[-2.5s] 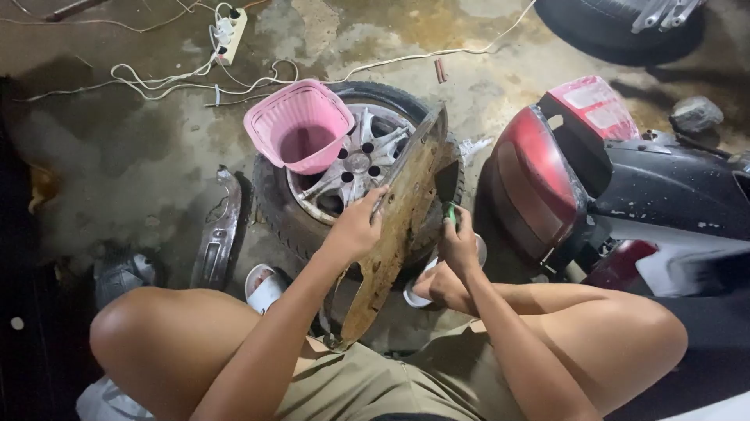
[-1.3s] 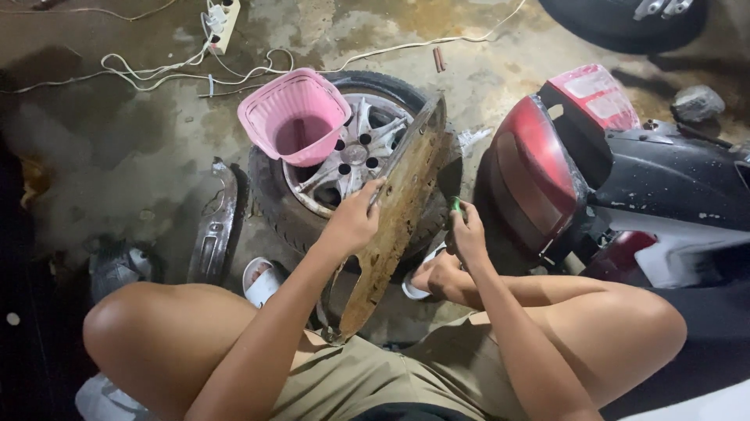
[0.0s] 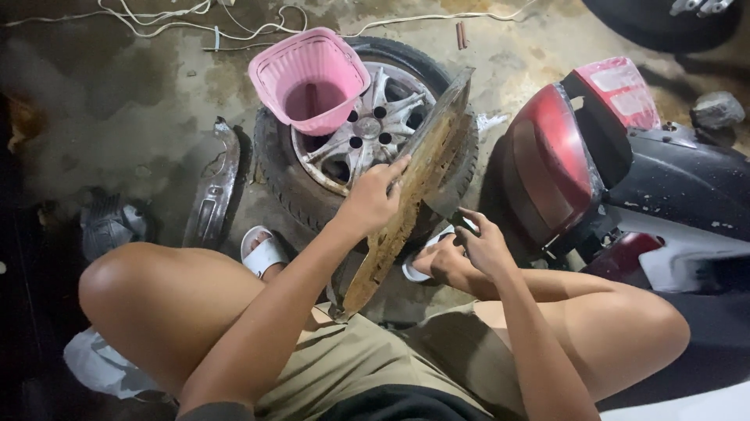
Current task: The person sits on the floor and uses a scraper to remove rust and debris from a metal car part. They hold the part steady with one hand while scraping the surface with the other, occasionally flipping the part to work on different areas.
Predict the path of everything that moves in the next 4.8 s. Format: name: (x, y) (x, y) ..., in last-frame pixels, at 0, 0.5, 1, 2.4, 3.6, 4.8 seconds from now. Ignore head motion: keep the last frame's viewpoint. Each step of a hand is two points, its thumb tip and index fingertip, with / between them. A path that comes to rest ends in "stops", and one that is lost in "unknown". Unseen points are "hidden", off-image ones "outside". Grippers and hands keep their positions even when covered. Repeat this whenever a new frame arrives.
rusty metal car panel: (412, 189) (411, 192) (419, 189) (420, 183) (417, 179) (433, 172)
left hand: (396, 184)/(409, 158) (400, 188)/(413, 160) (409, 187)/(419, 162) (409, 190)/(418, 165) (406, 188)/(408, 160) (437, 177)/(429, 146)
right hand: (457, 228)/(460, 209) (457, 227)/(459, 210) (440, 224)/(449, 207) (433, 248)/(435, 229) (470, 237)/(472, 217) (444, 234)/(445, 227)

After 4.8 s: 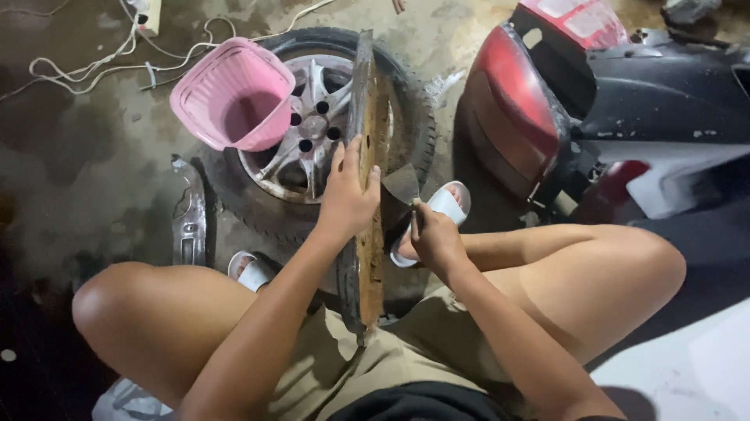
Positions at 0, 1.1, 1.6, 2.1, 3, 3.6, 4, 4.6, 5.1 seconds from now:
rusty metal car panel: (369, 164) (367, 179) (359, 178) (357, 179) (357, 179) (355, 183) (354, 183) (353, 182) (345, 181)
green-handled scraper: (409, 196) (424, 190) (418, 212) (412, 211) (412, 211) (407, 211) (406, 210) (407, 208) (429, 183)
left hand: (372, 169)/(359, 137) (361, 166)/(349, 138) (357, 171)/(351, 136) (356, 167)/(352, 136) (364, 166)/(351, 137) (361, 166)/(348, 137) (364, 165)/(350, 136) (361, 164)/(348, 134) (356, 167)/(343, 136)
right hand: (411, 217)/(412, 209) (423, 201)/(428, 190) (421, 232)/(416, 207) (419, 231)/(412, 209) (413, 235)/(409, 214) (410, 238)/(406, 222) (420, 238)/(413, 230) (410, 241)/(404, 225) (434, 204)/(442, 187)

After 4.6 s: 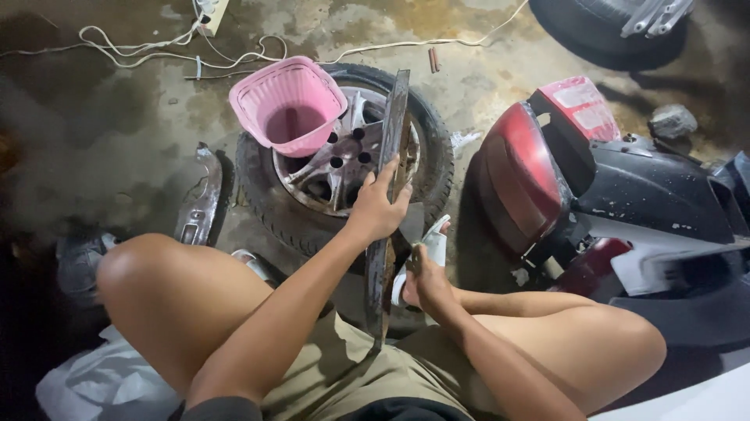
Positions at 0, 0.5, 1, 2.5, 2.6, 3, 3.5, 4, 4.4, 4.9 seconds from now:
rusty metal car panel: (393, 199) (385, 197) (392, 195) (395, 196) (393, 195) (389, 194) (373, 200) (373, 198) (386, 188) (400, 186)
green-handled scraper: (415, 240) (448, 218) (421, 243) (420, 247) (415, 239) (452, 230) (454, 228) (439, 234) (433, 236) (427, 248)
left hand: (407, 184)/(396, 157) (401, 185)/(391, 158) (402, 184)/(391, 156) (405, 193)/(397, 159) (405, 193)/(396, 159) (393, 186)/(384, 155) (368, 198)/(344, 163) (355, 225)/(353, 184) (360, 208)/(366, 170) (384, 206)/(390, 168)
right hand: (412, 272)/(409, 255) (450, 238)/(457, 225) (430, 258)/(424, 248) (425, 275)/(417, 253) (421, 268)/(417, 243) (460, 251)/(459, 235) (464, 246)/(466, 234) (450, 254)/(453, 239) (442, 257)/(445, 241) (433, 265)/(436, 252)

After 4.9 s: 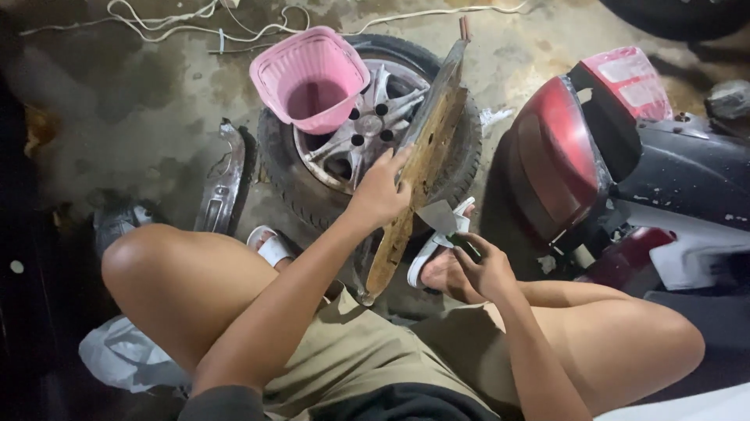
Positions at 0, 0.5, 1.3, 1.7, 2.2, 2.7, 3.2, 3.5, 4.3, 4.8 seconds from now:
left hand: (405, 184)/(414, 145) (405, 172)/(407, 144) (410, 177)/(411, 144) (413, 178)/(417, 145) (413, 176)/(426, 147) (415, 172)/(427, 145) stops
right hand: (455, 248)/(458, 234) (454, 258)/(459, 243) (460, 269)/(461, 245) (473, 260)/(461, 240) (447, 247)/(451, 236) (460, 247)/(459, 238) (450, 240)/(451, 230) (463, 244)/(463, 233) (447, 246)/(450, 236) (457, 251)/(460, 241)

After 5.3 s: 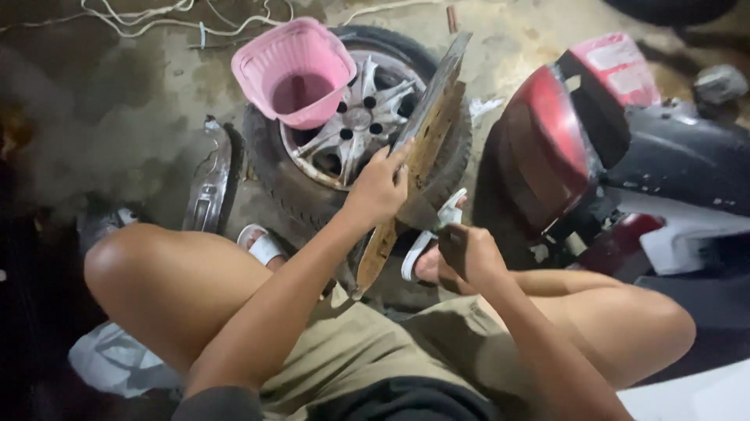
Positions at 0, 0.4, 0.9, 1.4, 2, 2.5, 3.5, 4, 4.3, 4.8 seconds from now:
green-handled scraper: (430, 225) (429, 231) (429, 236) (451, 208) (433, 229) (431, 231) (431, 229) (503, 188) (511, 187) (481, 198)
left hand: (400, 165)/(411, 140) (401, 169)/(411, 143) (402, 171)/(413, 141) (402, 167)/(410, 142) (402, 167)/(412, 140) (400, 167)/(410, 139) (405, 166)/(417, 139) (397, 162)/(405, 135) (395, 162)/(405, 133) (382, 155)/(389, 125)
right hand: (447, 253)/(444, 243) (445, 260)/(440, 244) (445, 254)/(447, 242) (471, 234)/(468, 217) (448, 250)/(448, 238) (447, 252)/(445, 243) (447, 241)/(446, 230) (507, 199)/(505, 191) (516, 196)/(509, 190) (488, 199)/(481, 204)

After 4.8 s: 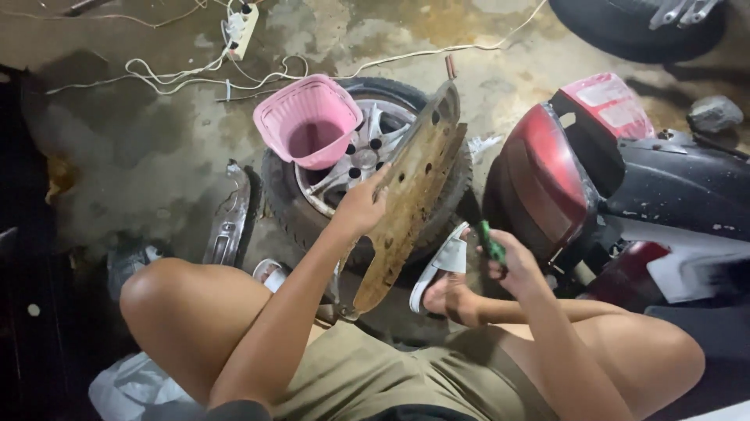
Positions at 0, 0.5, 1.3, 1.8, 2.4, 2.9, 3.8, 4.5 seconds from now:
rusty metal car panel: (410, 193) (408, 200) (419, 199) (423, 199) (424, 198) (423, 194) (427, 154) (429, 183)
green-handled scraper: (483, 228) (477, 229) (475, 231) (473, 230) (500, 215) (473, 211) (522, 203) (538, 202)
left hand: (385, 191)/(391, 164) (378, 196)/(387, 167) (405, 194)/(406, 174) (414, 199)/(414, 175) (415, 198)/(415, 175) (412, 197)/(412, 173) (398, 201)/(415, 156) (398, 213)/(412, 188)
right hand: (489, 229)/(484, 234) (481, 235)/(481, 236) (477, 236)/(479, 236) (474, 237)/(477, 237) (495, 227)/(505, 217) (473, 228)/(474, 221) (518, 214)/(520, 205) (535, 211)/(533, 210)

